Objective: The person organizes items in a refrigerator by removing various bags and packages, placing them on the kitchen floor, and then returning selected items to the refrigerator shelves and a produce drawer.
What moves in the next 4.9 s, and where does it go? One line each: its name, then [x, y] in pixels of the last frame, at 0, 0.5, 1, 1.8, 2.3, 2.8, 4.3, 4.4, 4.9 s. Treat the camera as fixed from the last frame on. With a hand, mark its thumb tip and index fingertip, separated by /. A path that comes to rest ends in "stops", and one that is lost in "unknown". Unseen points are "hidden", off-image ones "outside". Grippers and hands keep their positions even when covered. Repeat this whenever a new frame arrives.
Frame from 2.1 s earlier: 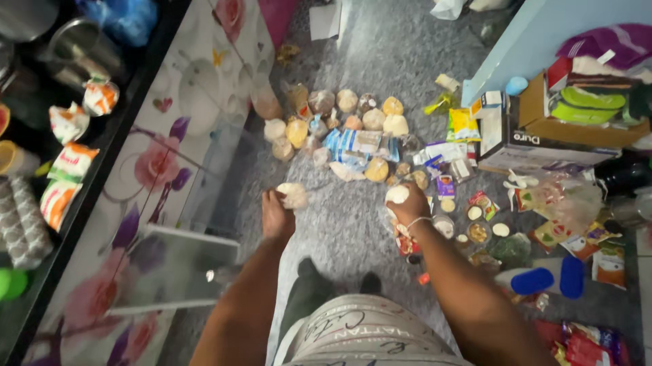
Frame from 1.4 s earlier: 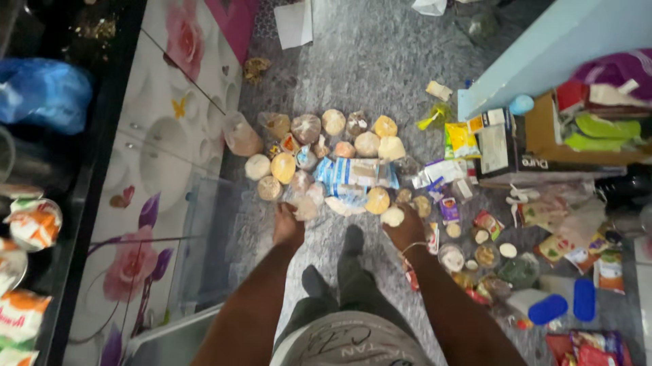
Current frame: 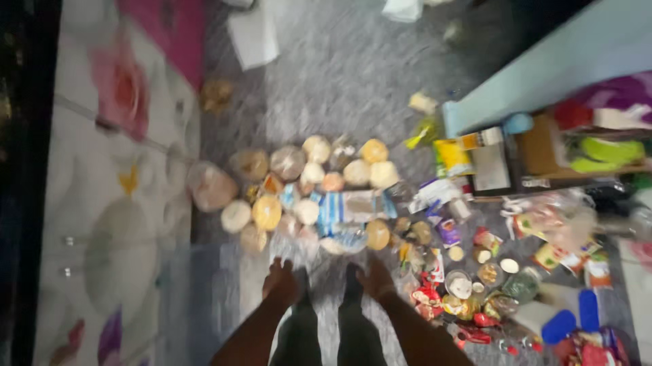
left hand: [295, 279]/[289, 266] [335, 271]/[339, 250] outside outside outside outside outside outside outside
right hand: [354, 270]/[365, 253] outside outside outside outside outside outside outside outside

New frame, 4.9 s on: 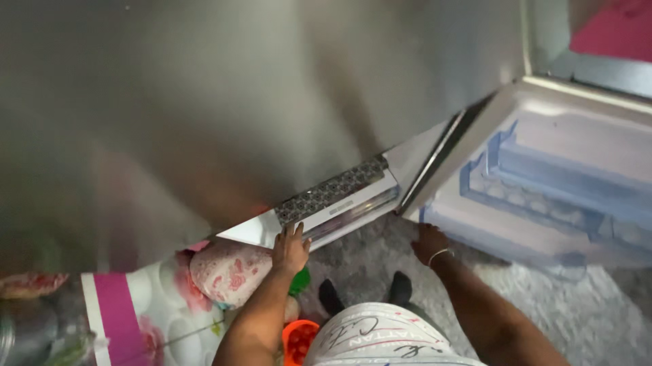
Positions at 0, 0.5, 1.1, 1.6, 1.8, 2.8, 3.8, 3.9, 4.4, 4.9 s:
bag of deep yellow lentils: [333, 141] [333, 141] [333, 141] [333, 141] [338, 138] [326, 201] [467, 269] [493, 289] outside outside
bag of pale orange lentils: [354, 129] [354, 129] [354, 129] [354, 129] [350, 127] [363, 183] [508, 346] outside outside outside
left hand: [309, 239]/[301, 222] [328, 220]/[324, 206] [339, 189]/[337, 176] [334, 150]/[330, 140] [337, 139]/[331, 128] [322, 183]/[318, 177] [475, 258]/[477, 257] [502, 281]/[502, 281] outside outside
right hand: [412, 242]/[420, 224] [415, 260]/[424, 246] [388, 220]/[395, 205] [362, 153]/[365, 143] [358, 134]/[357, 123] [368, 173]/[371, 163] [506, 355]/[515, 349] outside outside outside

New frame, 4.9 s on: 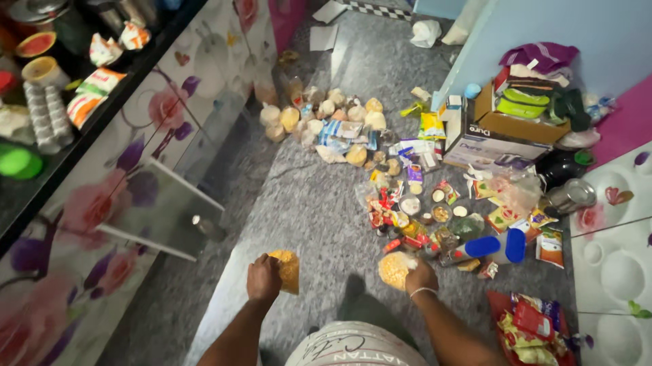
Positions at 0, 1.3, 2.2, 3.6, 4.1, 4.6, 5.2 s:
bag of deep yellow lentils: [285, 270] [289, 120] [334, 153] hidden hidden hidden hidden
bag of pale orange lentils: [395, 269] [360, 136] [359, 155] [353, 128] hidden hidden hidden
left hand: [277, 263]/[278, 263] [285, 123]/[285, 123] [328, 158]/[330, 159] [346, 133]/[353, 131] [385, 205]/[390, 205] [425, 298]/[436, 307] outside
right hand: [410, 266]/[411, 258] [366, 150]/[374, 155] [363, 172]/[363, 172] [323, 249]/[329, 269] [306, 316]/[306, 339] outside outside

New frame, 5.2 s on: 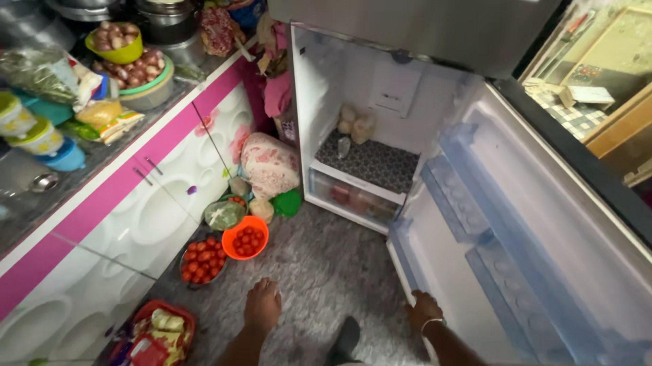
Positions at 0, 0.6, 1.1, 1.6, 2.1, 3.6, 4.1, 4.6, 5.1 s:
bag of cream-coloured grain: [346, 123] [346, 123] [346, 123] [346, 123] [346, 123] [348, 125] [342, 132] [327, 169] hidden
clear bag of pink and yellow food: [362, 128] [362, 128] [362, 128] [362, 128] [362, 128] [364, 131] [368, 143] [360, 187] [371, 214]
small silver foil packet: [343, 146] [343, 146] [343, 146] [343, 146] [343, 146] [349, 144] [348, 148] [341, 159] [343, 182]
left hand: [278, 295]/[274, 284] [278, 223]/[278, 216] [284, 169]/[284, 163] [308, 153]/[309, 148] [339, 149]/[336, 146] [346, 142]/[347, 136] [342, 142]/[344, 141] [334, 155]/[337, 152] [341, 175]/[351, 172]
right hand: [402, 300]/[412, 288] [378, 224]/[389, 218] [362, 193]/[372, 189] [373, 184]/[384, 179] [372, 151]/[378, 142] [367, 140]/[367, 135] [367, 154]/[368, 148] [372, 180]/[373, 181] [379, 220]/[385, 222]

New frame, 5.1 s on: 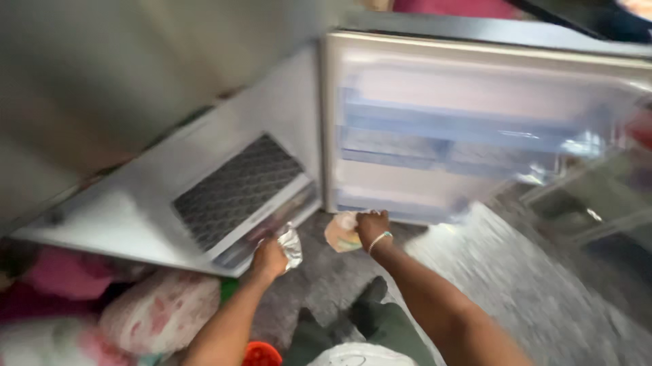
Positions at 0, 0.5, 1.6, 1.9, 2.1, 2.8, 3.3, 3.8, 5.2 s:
clear bag of pink and yellow food: [343, 232] [503, 312] outside outside outside outside outside outside hidden
small silver foil packet: [290, 246] [449, 263] outside outside outside outside outside outside hidden
left hand: [281, 244]/[282, 230] [436, 262]/[438, 256] outside outside outside outside outside outside outside
right hand: [360, 229]/[362, 223] [511, 321]/[516, 323] outside outside outside outside outside outside outside

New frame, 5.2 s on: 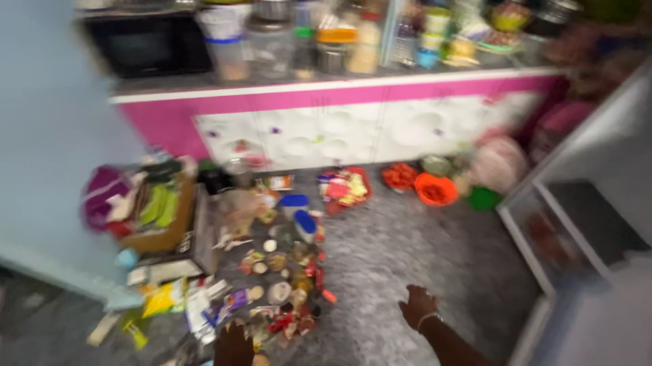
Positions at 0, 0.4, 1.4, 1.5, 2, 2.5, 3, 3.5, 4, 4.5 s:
left hand: [257, 327]/[247, 314] [329, 261]/[327, 248] [440, 195]/[439, 185] [451, 186]/[449, 178] [517, 156]/[520, 151] [528, 151]/[531, 147] [540, 144]/[549, 141] [552, 167]/[560, 166] [556, 199]/[559, 190] [551, 197]/[552, 195]
right hand: [398, 300]/[408, 284] [462, 328]/[477, 316] [551, 293]/[570, 293] [556, 283]/[575, 286] [572, 248]/[591, 253] [582, 230]/[592, 236] [565, 222]/[577, 233] [560, 240]/[576, 250] [592, 259]/[607, 268] [598, 258]/[604, 262]

